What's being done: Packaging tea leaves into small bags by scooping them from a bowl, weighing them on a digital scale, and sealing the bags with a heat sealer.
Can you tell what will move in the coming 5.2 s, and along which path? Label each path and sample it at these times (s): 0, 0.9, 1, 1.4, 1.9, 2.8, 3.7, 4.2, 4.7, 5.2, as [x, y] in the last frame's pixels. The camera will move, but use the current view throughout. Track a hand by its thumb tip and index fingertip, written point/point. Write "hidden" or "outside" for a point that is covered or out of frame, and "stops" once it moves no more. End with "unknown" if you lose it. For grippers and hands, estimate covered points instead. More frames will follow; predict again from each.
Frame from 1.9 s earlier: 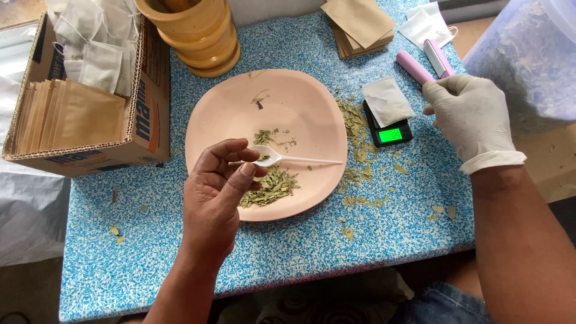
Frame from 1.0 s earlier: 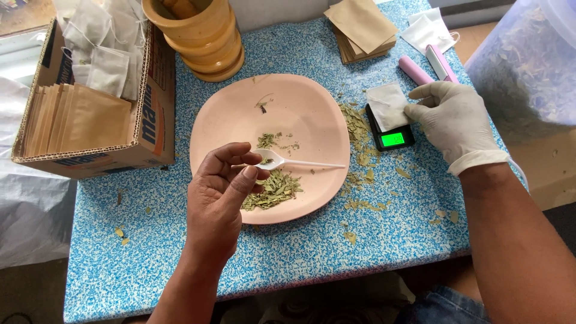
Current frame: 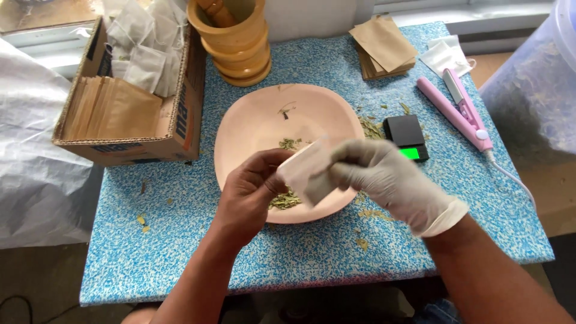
filled white tea bag: [311, 173] [284, 228] [284, 204] [259, 163] [264, 165] [276, 167] [270, 178] [270, 179] [271, 176] [274, 160]
pink heat sealer: [457, 112] [457, 112] [457, 112] [451, 101] [463, 81] [265, 172] [264, 163] [261, 163] [262, 161] [276, 151]
left hand: [287, 175]/[294, 158] [294, 213]/[294, 219] [267, 201]/[283, 190] [246, 154]/[257, 151] [251, 155]/[261, 156] [259, 166]/[268, 156] [255, 166]/[266, 159] [254, 166]/[265, 162] [261, 164]/[268, 153] [255, 173]/[257, 154]
right hand: [331, 174]/[328, 169] [295, 213]/[289, 217] [316, 184]/[299, 178] [442, 108]/[466, 84] [464, 96]/[473, 92] [298, 191]/[297, 144] [298, 183]/[299, 149] [296, 180]/[298, 149] [297, 176]/[298, 146] [308, 169]/[313, 140]

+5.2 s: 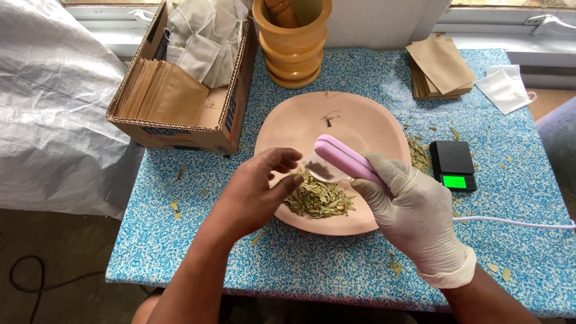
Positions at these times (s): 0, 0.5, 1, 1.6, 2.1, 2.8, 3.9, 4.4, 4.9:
left hand: [299, 178]/[301, 158] [304, 170]/[305, 153] stops
right hand: [356, 183]/[365, 154] [354, 183]/[363, 155] [350, 187]/[359, 157] [350, 188]/[356, 157] [349, 188]/[355, 160] stops

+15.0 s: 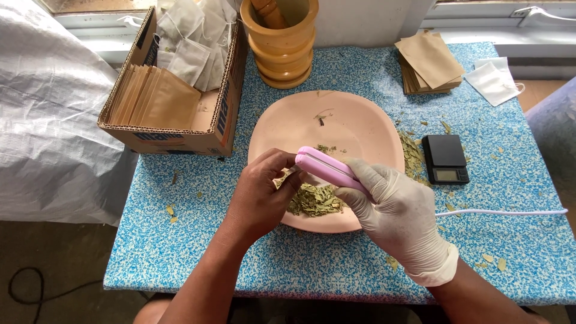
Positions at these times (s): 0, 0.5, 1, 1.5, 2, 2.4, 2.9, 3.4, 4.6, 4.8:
filled white tea bag: [311, 179] [311, 178] [292, 192] [286, 193] [287, 189] [289, 190] [288, 188] [287, 189] [295, 197] [295, 197]
pink heat sealer: [337, 173] [348, 166] [481, 121] [478, 132] [480, 130] [481, 130] [480, 130] [481, 129] [501, 148] [501, 148]
left hand: [305, 172]/[308, 162] [306, 178]/[310, 179] [285, 194]/[281, 199] [278, 197]/[259, 201] [278, 191]/[263, 200] [279, 192]/[264, 200] [280, 191]/[265, 200] [279, 192]/[269, 194] [281, 145]/[274, 134] [282, 144]/[276, 133]
right hand: [339, 190]/[346, 162] [347, 190]/[364, 150] [471, 127]/[488, 138] [469, 136]/[495, 143] [471, 136]/[502, 139] [471, 135]/[504, 138] [470, 132]/[506, 139] [464, 119]/[508, 136] [428, 71]/[455, 73] [451, 71]/[469, 40]

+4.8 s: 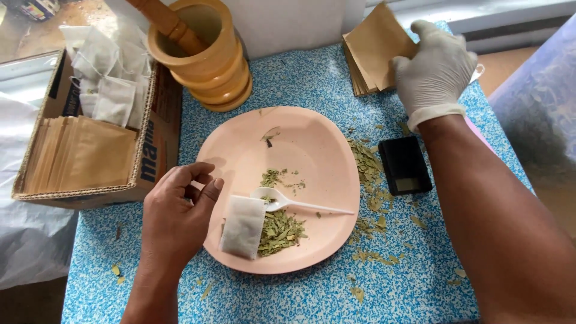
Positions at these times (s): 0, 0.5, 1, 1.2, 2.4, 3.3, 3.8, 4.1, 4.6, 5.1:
brown paper pouch: [379, 47] [291, 159] [243, 226] [243, 226] [237, 237] [240, 238] [243, 242] [236, 236] [233, 234] [230, 222]
left hand: [219, 182]/[213, 170] [220, 202]/[208, 177] [224, 223]/[218, 208] [221, 223]/[214, 202] [246, 257]/[240, 227] [259, 251]/[244, 232] [246, 254]/[252, 233] [239, 256]/[254, 237] [244, 251]/[252, 233] [232, 238]/[235, 212]
right hand: [399, 64]/[412, 28] [320, 162]/[325, 110] [272, 230]/[267, 182] [272, 229]/[269, 187] [262, 239]/[265, 233] [270, 237]/[261, 232] [261, 244]/[262, 241] [259, 249]/[265, 231] [264, 245]/[254, 251] [249, 250]/[238, 225]

